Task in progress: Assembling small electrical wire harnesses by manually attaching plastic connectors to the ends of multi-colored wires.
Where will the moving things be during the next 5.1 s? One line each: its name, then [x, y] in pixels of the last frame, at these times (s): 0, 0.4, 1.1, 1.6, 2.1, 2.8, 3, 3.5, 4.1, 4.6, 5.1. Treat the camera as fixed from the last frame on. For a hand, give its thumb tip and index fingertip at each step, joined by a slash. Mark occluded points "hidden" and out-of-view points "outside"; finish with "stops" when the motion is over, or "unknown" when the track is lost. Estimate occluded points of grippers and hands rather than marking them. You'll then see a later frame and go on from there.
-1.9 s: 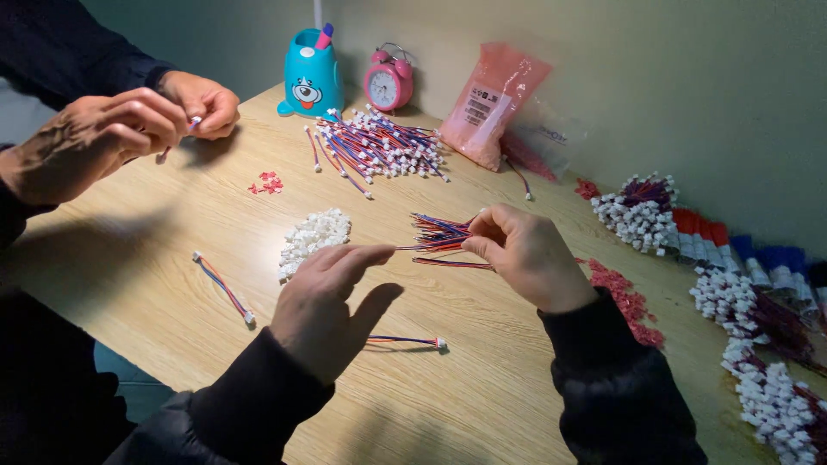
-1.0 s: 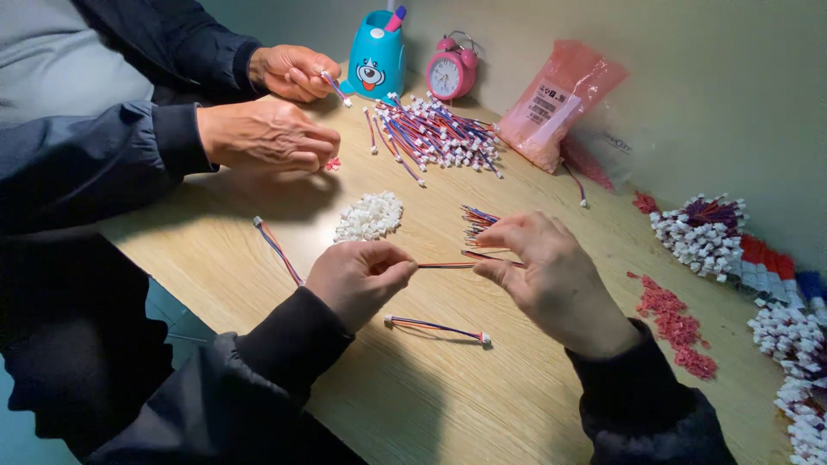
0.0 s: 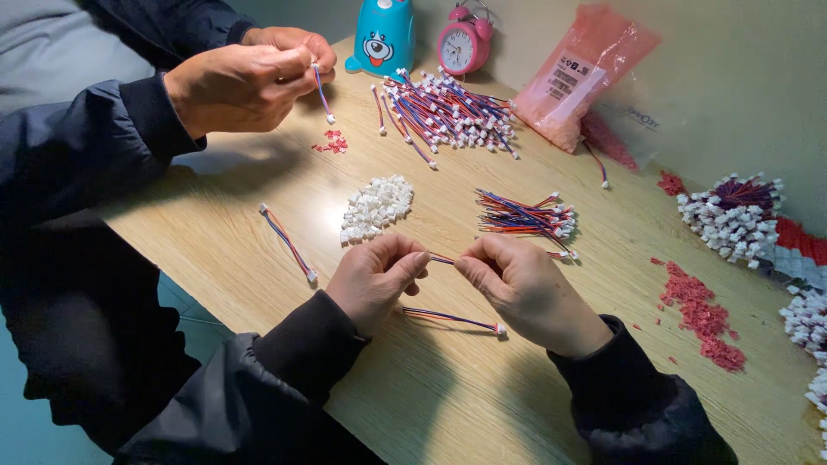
multi-colored wire harness: [443, 260] [439, 269] [442, 270] [441, 269] [439, 272] [441, 269] [436, 275] stops
left hand: [427, 257]/[427, 258] [424, 265]/[427, 265] [374, 259]/[377, 245] [408, 255]/[409, 253] [429, 267]/[430, 266] [416, 260]/[417, 254] [421, 260]/[423, 264] [413, 268]/[424, 260] [418, 274]/[427, 265] [424, 280]/[431, 270] [428, 277]/[435, 269]
right hand: [463, 263]/[464, 272] [448, 279]/[441, 276] [450, 272]/[453, 282] [448, 275]/[451, 284] [446, 281]/[450, 288] [449, 274]/[451, 281] [444, 277]/[447, 284] [449, 280]/[450, 288] [442, 286]/[446, 291] stops

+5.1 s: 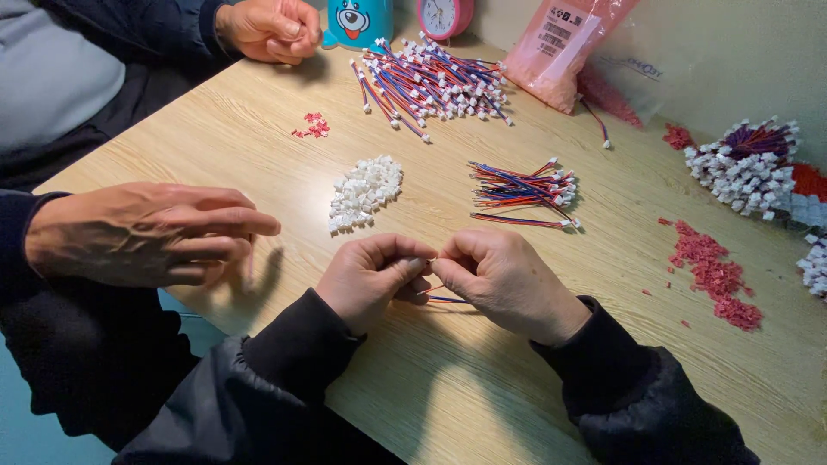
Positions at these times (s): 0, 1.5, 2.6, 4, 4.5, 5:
multi-colored wire harness: [432, 264] [439, 266] [268, 249] stops
multi-colored wire harness: [525, 221] [525, 221] [509, 199] [469, 241] [461, 247] [444, 270]
multi-colored wire harness: hidden hidden hidden hidden [507, 213] [544, 215]
left hand: [424, 262]/[431, 253] [423, 262]/[428, 253] [242, 223]/[257, 199] [468, 244]/[473, 249] [432, 258]/[435, 265] [438, 274]/[435, 278]
right hand: [433, 271]/[444, 277] [438, 272]/[452, 273] [530, 211]/[533, 223] [465, 228]/[475, 240] [478, 218]/[482, 199] [453, 272]/[458, 279]

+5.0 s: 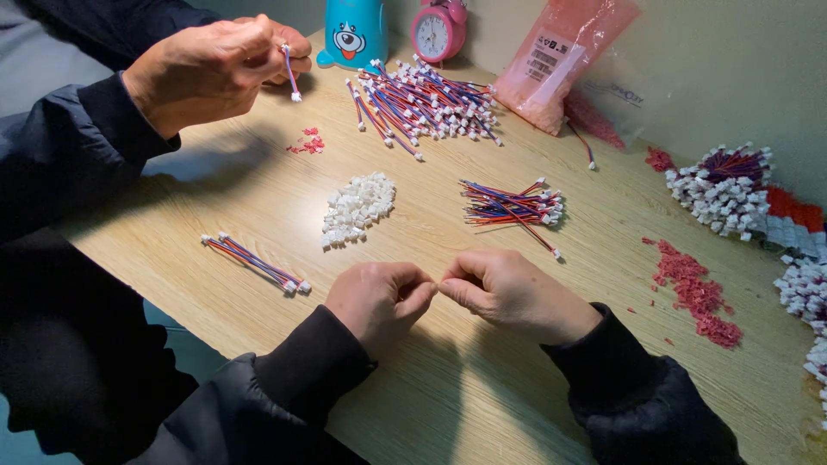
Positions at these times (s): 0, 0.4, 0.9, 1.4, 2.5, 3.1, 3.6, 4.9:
multi-colored wire harness: [437, 284] [440, 260] [433, 254] [431, 260] [424, 277] [426, 274] [431, 272] [434, 278]
left hand: [431, 287]/[428, 292] [422, 266]/[426, 261] [420, 253]/[422, 255] [417, 261]/[422, 257] [368, 230]/[361, 237] [415, 254]/[415, 269] [415, 252]/[413, 272] [420, 262]/[415, 274]
right hand: [445, 286]/[451, 292] [456, 261]/[455, 266] [448, 253]/[449, 263] [437, 255]/[438, 264] [435, 286]/[434, 290] [434, 282]/[439, 287] [439, 278]/[446, 286] [439, 282]/[454, 290]

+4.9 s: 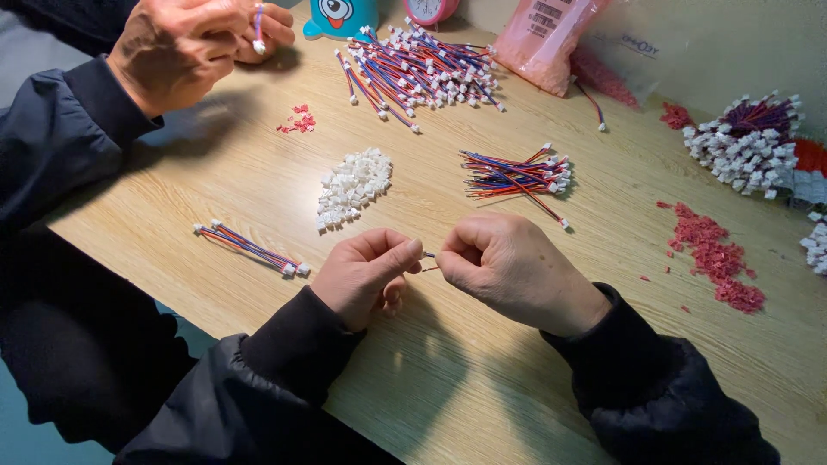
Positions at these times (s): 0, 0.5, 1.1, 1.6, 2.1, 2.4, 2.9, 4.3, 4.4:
multi-colored wire harness: [432, 258] [423, 252] [416, 248] [413, 245] [410, 236] [408, 238] [410, 241] stops
small white plastic connector: [421, 254] [417, 250] [414, 246] stops
left hand: [418, 242]/[414, 255] [411, 235]/[411, 252] [410, 235]/[415, 252] [409, 234]/[417, 251] stops
right hand: [438, 262]/[454, 269] [432, 255]/[432, 259] [416, 244]/[421, 247] [413, 247]/[411, 240] [417, 232]/[424, 234] [412, 232]/[422, 236] [414, 231]/[424, 242] [417, 239]/[431, 250] [413, 242]/[427, 254]

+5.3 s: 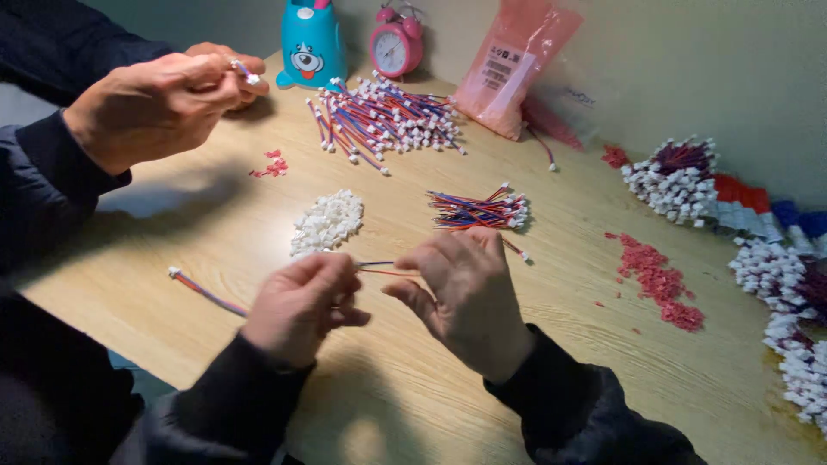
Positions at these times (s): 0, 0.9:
multi-colored wire harness: [381, 267] [241, 262]
multi-colored wire harness: [509, 244] [493, 228]
left hand: [350, 257]/[352, 271] [216, 233]/[204, 211]
right hand: [385, 285]/[398, 270] [537, 239]/[546, 237]

